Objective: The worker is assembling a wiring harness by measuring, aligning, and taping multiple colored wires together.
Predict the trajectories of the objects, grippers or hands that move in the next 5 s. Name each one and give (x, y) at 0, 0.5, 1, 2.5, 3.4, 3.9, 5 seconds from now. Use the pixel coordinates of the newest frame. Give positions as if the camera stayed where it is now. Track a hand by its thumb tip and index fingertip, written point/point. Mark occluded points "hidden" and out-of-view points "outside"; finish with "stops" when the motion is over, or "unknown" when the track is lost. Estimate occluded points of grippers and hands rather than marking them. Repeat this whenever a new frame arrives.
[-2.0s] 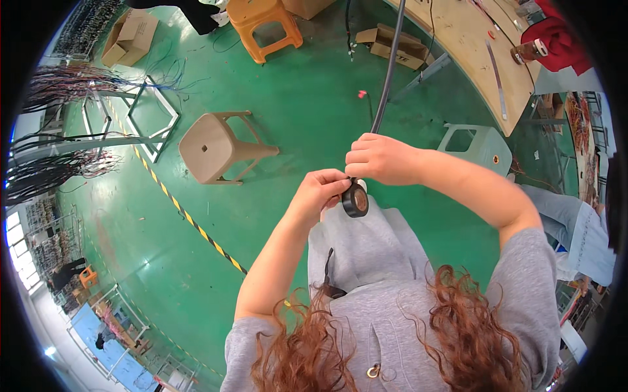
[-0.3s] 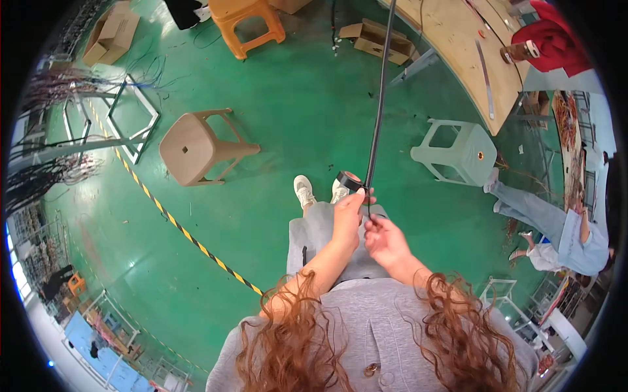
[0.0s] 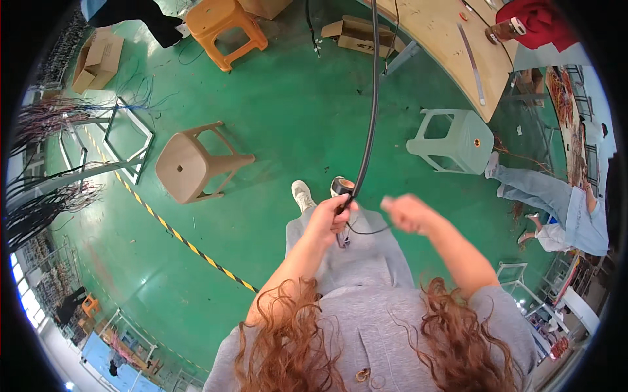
black wiring harness with colored wire ends: (374, 113) (376, 108) (373, 111) (370, 106) (321, 34) (281, 13) (242, 16)
roll of black electrical tape: (342, 187) (356, 201) (340, 191) (337, 188) (252, 155) (237, 189) (232, 209)
left hand: (347, 195)/(357, 208) (345, 201)/(346, 219) (354, 216)/(350, 213) (352, 207)/(350, 206) (254, 205)/(243, 193) (252, 191)/(238, 172) (225, 201)/(234, 180)
right hand: (381, 208)/(395, 220) (362, 212)/(349, 200) (377, 214)/(363, 206) (346, 182)/(341, 202) (262, 169)/(289, 164) (237, 163)/(263, 158) (223, 161)/(232, 157)

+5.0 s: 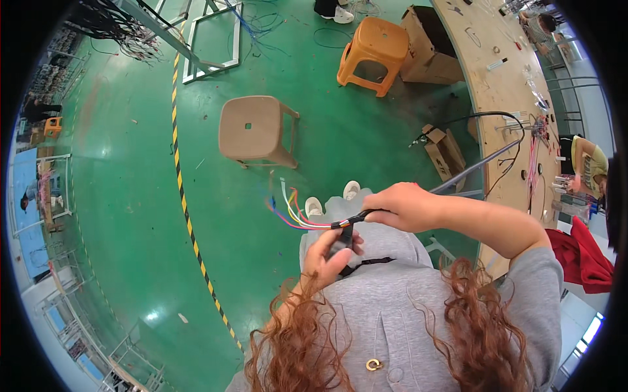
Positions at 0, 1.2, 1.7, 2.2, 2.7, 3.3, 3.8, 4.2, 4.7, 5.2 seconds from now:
black wiring harness with colored wire ends: (466, 172) (459, 176) (442, 174) (423, 216) (428, 235) (430, 243) (431, 238) (433, 244) (432, 233) (440, 234)
roll of black electrical tape: (342, 250) (331, 211) (347, 259) (372, 259) (396, 270) (391, 267) (389, 266) (389, 273) (385, 251) (379, 245)
left hand: (347, 244)/(355, 230) (335, 246)/(329, 220) (346, 242)/(349, 245) (366, 250)/(370, 254) (387, 268)/(385, 267) (384, 271)/(383, 272) (377, 273)/(380, 273) (382, 278)/(381, 280) (381, 261)/(376, 263) (377, 248)/(373, 253)
right hand: (371, 222)/(371, 220) (365, 227)/(355, 222) (372, 235)/(369, 229) (369, 274)/(372, 257) (360, 285)/(359, 281) (378, 293)/(373, 291) (376, 287)/(379, 286) (378, 290)/(379, 288) (382, 313)/(375, 314) (369, 331)/(360, 331)

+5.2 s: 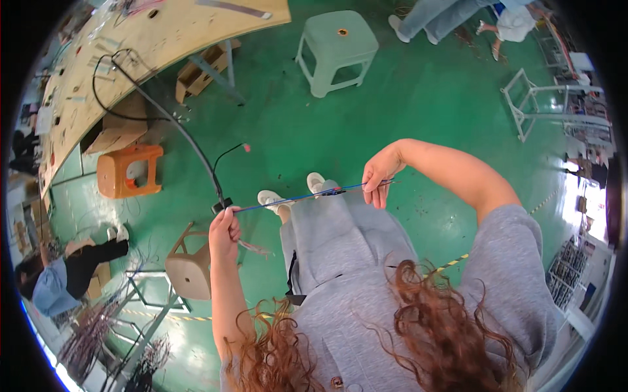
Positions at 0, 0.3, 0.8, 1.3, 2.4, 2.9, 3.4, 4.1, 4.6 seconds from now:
black wiring harness with colored wire ends: (186, 135) (190, 134) (185, 140) (168, 170) (185, 171) (184, 142) (185, 142) (192, 127) (193, 134)
roll of black electrical tape: (222, 206) (237, 191) (254, 184) (228, 205) (235, 214) (254, 193) (256, 198) (276, 211) (279, 218)
left hand: (226, 208)/(235, 209) (229, 202)/(238, 204) (252, 196)/(265, 201) (166, 145)/(188, 149) (258, 208)/(273, 210) (247, 217)/(250, 212) (253, 221)/(245, 213) (277, 207)/(267, 186) (277, 216)/(265, 209)
right hand: (368, 194)/(370, 204) (370, 194)/(375, 206) (377, 245)/(390, 266) (362, 302)/(371, 311) (376, 306)/(386, 312) (363, 242)/(359, 226) (260, 222)/(266, 226) (283, 203)/(295, 199) (289, 199)/(276, 196)

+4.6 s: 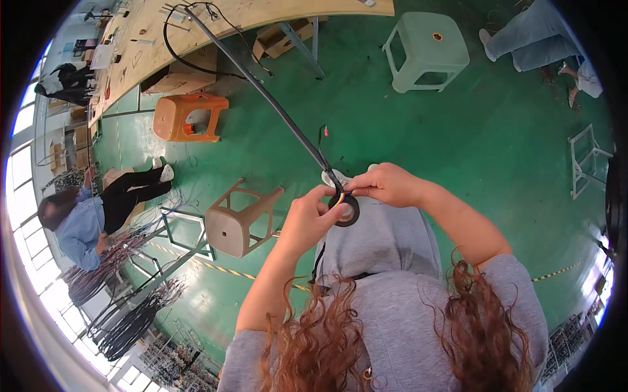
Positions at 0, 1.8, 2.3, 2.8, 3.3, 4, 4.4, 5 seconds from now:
roll of black electrical tape: (344, 210) (334, 214) (332, 211) (338, 217) (347, 223) (331, 213) (341, 220) (360, 182)
left hand: (344, 209)/(333, 197) (326, 198)/(326, 199) (322, 207)/(327, 204) (332, 201)/(336, 205) (332, 196)/(335, 200) (339, 201)/(340, 195) (333, 189)/(345, 200) (353, 201)/(354, 179)
right hand: (358, 194)/(347, 188) (337, 210)/(338, 193) (345, 221)/(347, 218) (361, 205)/(356, 205) (352, 210)/(343, 207) (358, 204)/(370, 217) (359, 215)/(341, 210) (364, 184)/(376, 203)

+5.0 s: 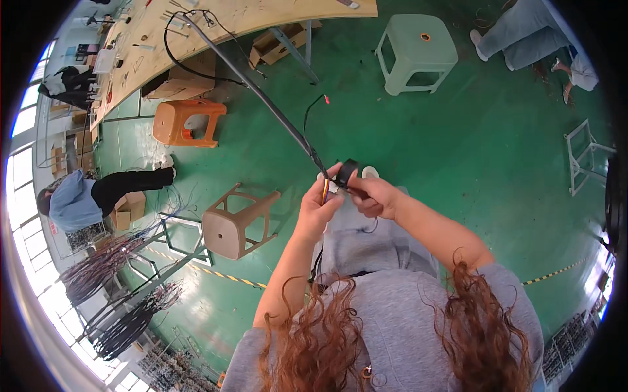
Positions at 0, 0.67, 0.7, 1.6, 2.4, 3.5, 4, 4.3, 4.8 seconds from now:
black wiring harness with colored wire ends: (273, 109) (277, 107) (277, 107) (277, 106) (273, 106) (275, 107) (253, 119) (237, 129) (230, 135)
roll of black electrical tape: (346, 173) (337, 209) (336, 210) (345, 204) (350, 178) (355, 211) (391, 202) (291, 175) (225, 139)
left hand: (338, 189)/(339, 169) (328, 174)/(341, 190) (328, 175)/(340, 189) (350, 201)/(345, 187) (342, 183)/(342, 164) (335, 179)/(336, 191) (305, 193)/(315, 201) (285, 226)/(291, 235) (265, 234)/(262, 232)
right hand: (350, 175)/(363, 194) (347, 203)/(339, 190) (348, 204)/(339, 191) (365, 188)/(370, 196) (358, 175)/(363, 194) (344, 197)/(338, 202) (384, 180)/(387, 196) (281, 170)/(287, 179) (215, 142)/(218, 143)

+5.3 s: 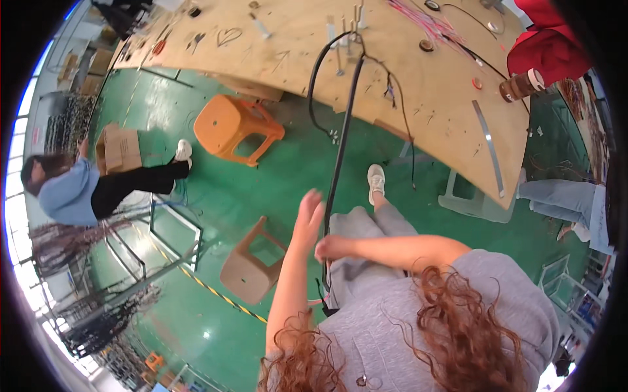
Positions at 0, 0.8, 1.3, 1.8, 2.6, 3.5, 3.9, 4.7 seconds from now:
black wiring harness with colored wire ends: (339, 167) (354, 72) (370, 66) (377, 67) (371, 52) (377, 68) (375, 64) (372, 70)
roll of black electrical tape: (349, 184) (371, 86) (380, 71) (392, 75) (364, 61) (397, 69) (366, 70) (362, 75)
left hand: (321, 207)/(314, 193) (348, 79)/(352, 90) (361, 75)/(368, 77) (378, 77)/(380, 76) (370, 65)/(387, 76) (377, 75)/(383, 84) (376, 71)/(385, 79) (372, 77)/(379, 85)
right hand: (314, 257)/(318, 262) (357, 80)/(358, 86) (376, 77)/(366, 72) (384, 77)/(388, 76) (366, 9)/(359, 3) (397, 66)/(389, 76) (365, 64)/(362, 65) (362, 69)/(358, 72)

